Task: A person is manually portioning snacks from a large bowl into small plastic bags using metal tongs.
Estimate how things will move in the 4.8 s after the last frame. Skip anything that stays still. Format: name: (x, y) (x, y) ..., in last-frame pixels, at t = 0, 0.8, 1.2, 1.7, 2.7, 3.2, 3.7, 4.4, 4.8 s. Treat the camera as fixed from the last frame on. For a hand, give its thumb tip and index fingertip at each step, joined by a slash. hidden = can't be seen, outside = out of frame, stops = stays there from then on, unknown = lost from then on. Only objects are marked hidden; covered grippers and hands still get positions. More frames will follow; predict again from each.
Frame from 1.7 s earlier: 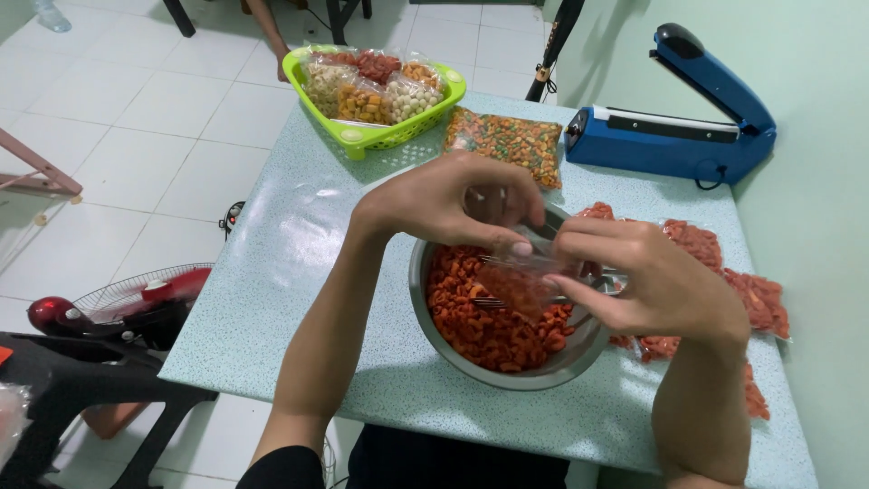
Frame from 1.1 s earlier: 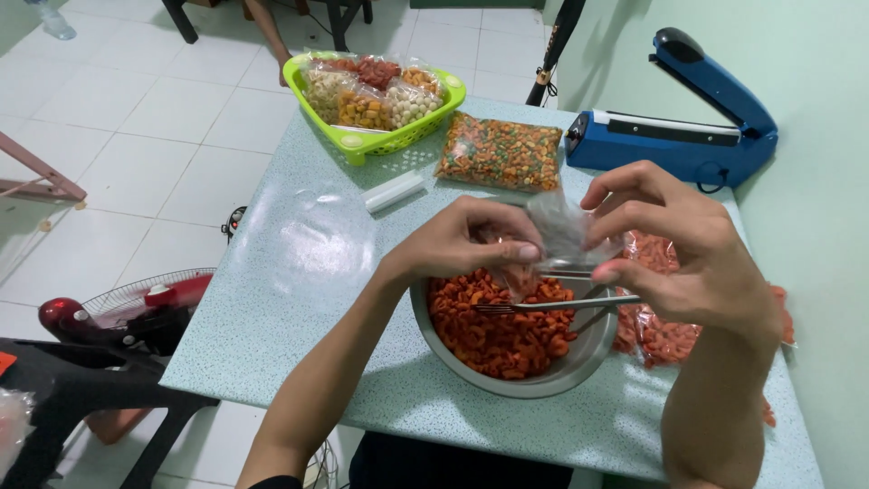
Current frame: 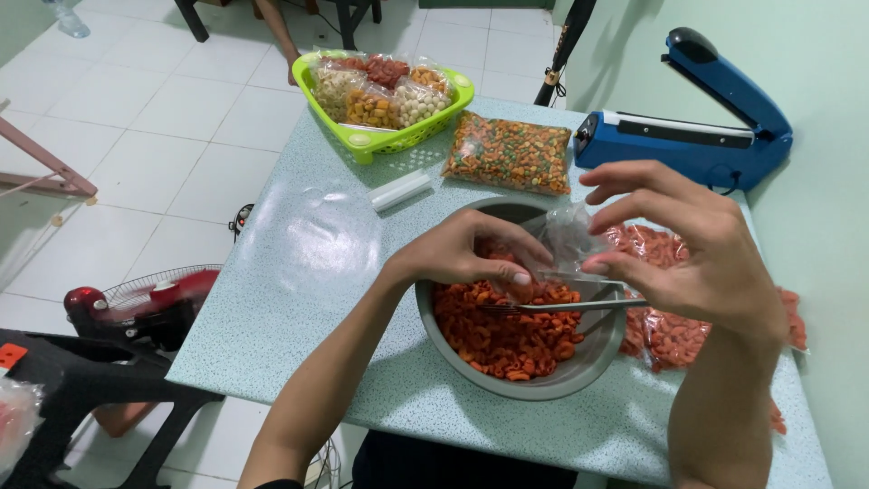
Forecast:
small clear plastic bag: (550, 246) (547, 244) (555, 248) (553, 258) (555, 243) (554, 233) (539, 257) (544, 257) (519, 255)
left hand: (529, 284)/(551, 263) (528, 281)/(547, 257) (528, 288)/(548, 264) (527, 294)/(550, 269) (528, 272)/(545, 250) (528, 260)/(541, 241) (525, 237)/(523, 208) (534, 225)/(532, 213) (512, 208)/(514, 206)
right hand: (581, 273)/(593, 235) (573, 261)/(567, 257) (595, 241)/(585, 233) (579, 240)/(575, 233) (591, 239)/(605, 184) (585, 238)/(587, 194) (555, 246)/(560, 218) (568, 273)/(546, 248) (564, 273)/(565, 263)

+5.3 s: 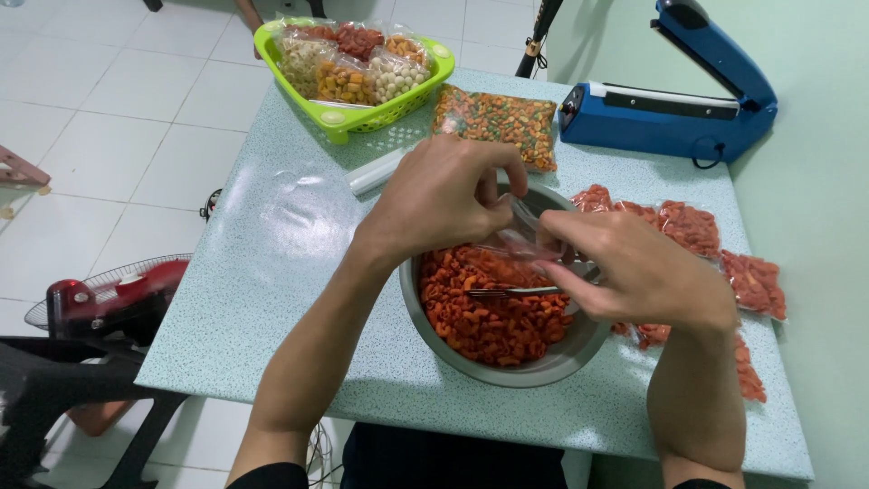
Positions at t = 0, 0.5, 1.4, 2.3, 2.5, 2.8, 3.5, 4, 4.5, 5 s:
small clear plastic bag: (511, 236) (521, 242) (496, 144) (481, 158) (474, 154) (475, 162) (481, 182) (490, 216) (483, 222) (478, 229)
metal tongs: (546, 288) (546, 288) (546, 288) (563, 239) (567, 247) (563, 241) (644, 233) (626, 202) (611, 204) (590, 214)
left hand: (505, 212)/(520, 200) (499, 217)/(520, 231) (503, 190)/(510, 186) (496, 195)/(501, 187) (491, 191)/(497, 169) (483, 180)/(498, 171) (485, 195)/(495, 184) (502, 226)/(511, 207) (492, 224)/(508, 196) (499, 244)/(515, 195)
right hand: (540, 271)/(546, 262) (548, 272)/(541, 253) (579, 312)/(563, 210) (524, 262)/(515, 238) (531, 269)/(522, 247) (523, 266)/(511, 244) (627, 260)/(597, 222) (620, 226)/(609, 179) (586, 223)/(573, 178) (573, 238)/(554, 188)

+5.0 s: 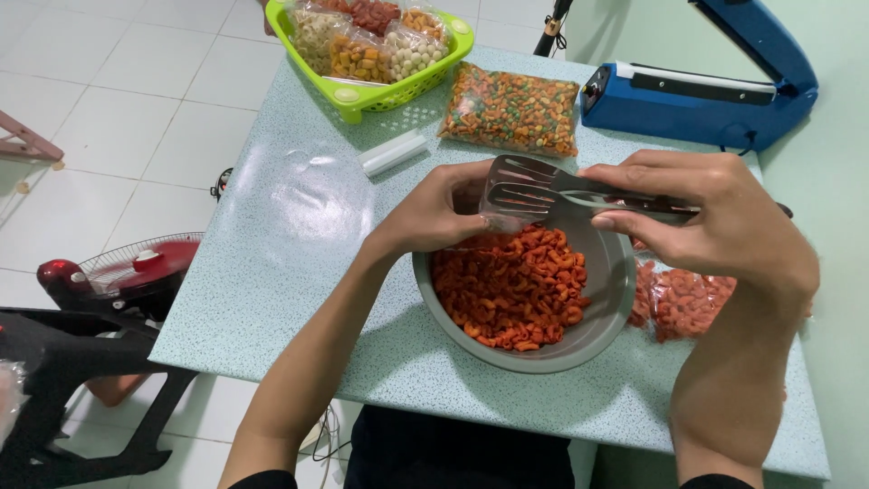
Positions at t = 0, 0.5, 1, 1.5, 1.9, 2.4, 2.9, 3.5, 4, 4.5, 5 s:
small clear plastic bag: (497, 215) (499, 216) (498, 209) (496, 199) (490, 199) (500, 210) (528, 223) (540, 230) (546, 235) (540, 236) (537, 232)
metal tongs: (625, 201) (626, 204) (671, 207) (696, 222) (600, 240) (571, 271) stops
left hand: (519, 230)/(537, 180) (509, 220)/(526, 180) (511, 221)/(527, 174) (509, 208)/(528, 171) (500, 190)/(519, 186) (511, 214)/(522, 186) (510, 203)/(527, 189) (515, 213)/(514, 211) (505, 230)/(523, 235) (528, 227)/(518, 225) (522, 207)/(528, 183)
right hand: (598, 227)/(580, 173) (592, 227)/(573, 189) (640, 229)/(627, 185) (675, 250)/(665, 189) (556, 267)/(546, 223) (514, 264)/(523, 199) (556, 220)/(554, 206) (569, 224)/(571, 250) (557, 224)/(582, 233) (555, 238)/(551, 206) (565, 227)/(548, 209)

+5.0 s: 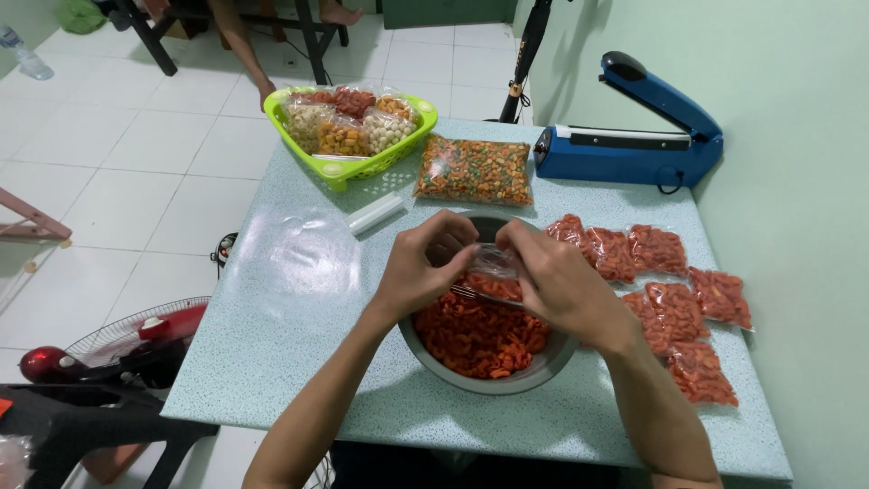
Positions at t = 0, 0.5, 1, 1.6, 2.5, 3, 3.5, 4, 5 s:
small clear plastic bag: (492, 272) (499, 260) (490, 235) (489, 217) (493, 253) (486, 265) (489, 263) (510, 261) (495, 270)
left hand: (477, 252)/(478, 233) (472, 252)/(485, 231) (492, 206)/(493, 203) (455, 182)/(462, 204) (479, 229)/(494, 214) (466, 234)/(488, 250) (471, 235)/(472, 249) (492, 257)/(492, 186) (504, 266)/(501, 268)
right hand: (515, 266)/(500, 252) (515, 245)/(504, 221) (515, 227)/(513, 222) (517, 192)/(529, 184) (519, 256)/(495, 248) (490, 300)/(499, 284) (505, 267)/(507, 268) (511, 242)/(530, 268) (506, 255)/(487, 208)

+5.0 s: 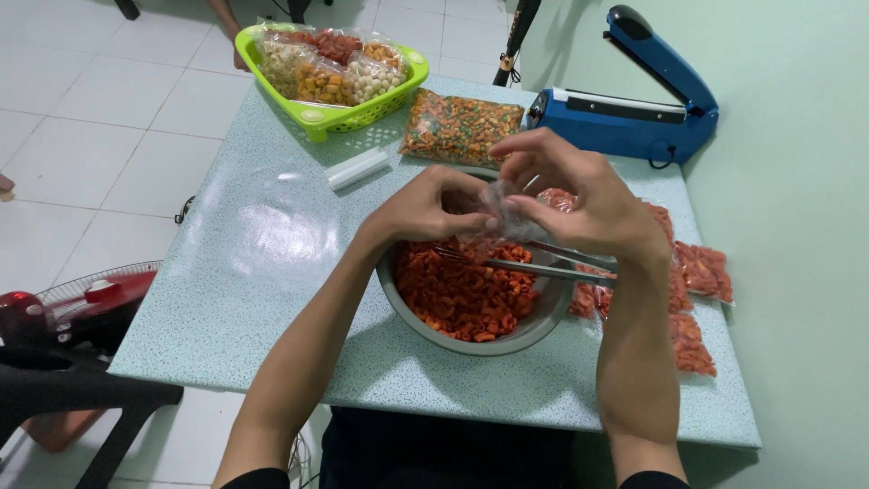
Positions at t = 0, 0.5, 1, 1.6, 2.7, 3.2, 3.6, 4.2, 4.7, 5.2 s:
small clear plastic bag: (492, 221) (498, 218) (498, 202) (503, 222) (476, 138) stops
metal tongs: (540, 262) (540, 262) (540, 262) (540, 262) (542, 235) (545, 231) (558, 232) (541, 233) (561, 259) (549, 239)
left hand: (500, 220)/(497, 222) (504, 221)/(503, 230) (502, 221)/(505, 219) (496, 254)/(509, 239) (489, 184)/(486, 146) (491, 181)/(490, 147) (491, 179)/(489, 149) (491, 179)/(489, 150) (486, 178)/(486, 155) (483, 176)/(482, 155)
right hand: (506, 204)/(489, 147) (522, 188)/(500, 169) (529, 201)/(524, 147) (521, 227)/(496, 196) (518, 254)/(504, 222) (515, 249)/(505, 233) (517, 263)/(514, 243) (509, 265)/(505, 251) (537, 288)/(512, 271) (518, 260)/(487, 241)

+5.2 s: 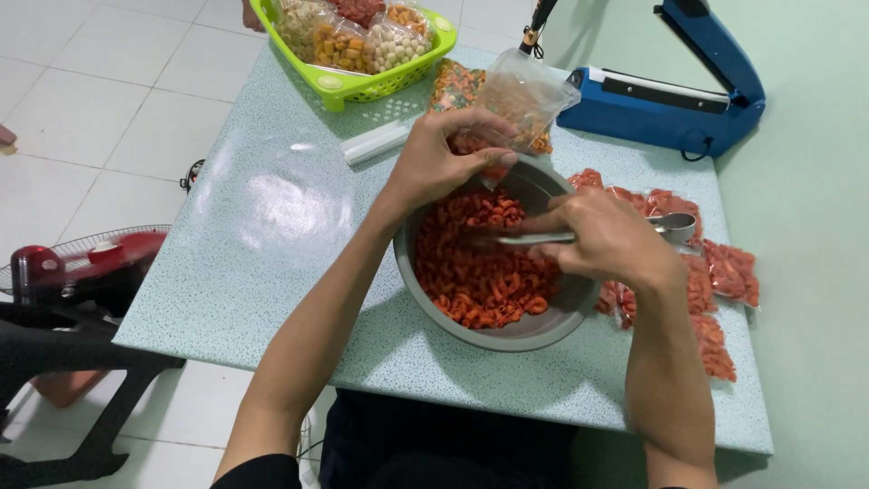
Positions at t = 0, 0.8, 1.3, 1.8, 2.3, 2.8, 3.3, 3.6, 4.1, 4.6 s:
small clear plastic bag: (513, 113) (516, 113) (516, 118) (507, 135) (500, 151) (499, 189) (491, 195) stops
metal tongs: (577, 232) (602, 215) (603, 245) (581, 235) (672, 217) (658, 188) (636, 190) (630, 188) (664, 189) (649, 198)
left hand: (514, 160)/(513, 136) (521, 163)/(519, 132) (519, 149)/(526, 124) (519, 156)/(530, 154) (509, 155)/(522, 147) (515, 199)/(517, 196) (515, 206)/(508, 198) (505, 202)/(525, 144) stops
right hand: (541, 252)/(508, 229) (553, 242)/(552, 207) (552, 271)/(547, 237) (553, 268)/(547, 251) (645, 239)/(626, 199) (630, 212)/(629, 162) (603, 213)/(599, 165) (596, 208)/(592, 163) (625, 211)/(624, 164) (608, 218)/(604, 171)

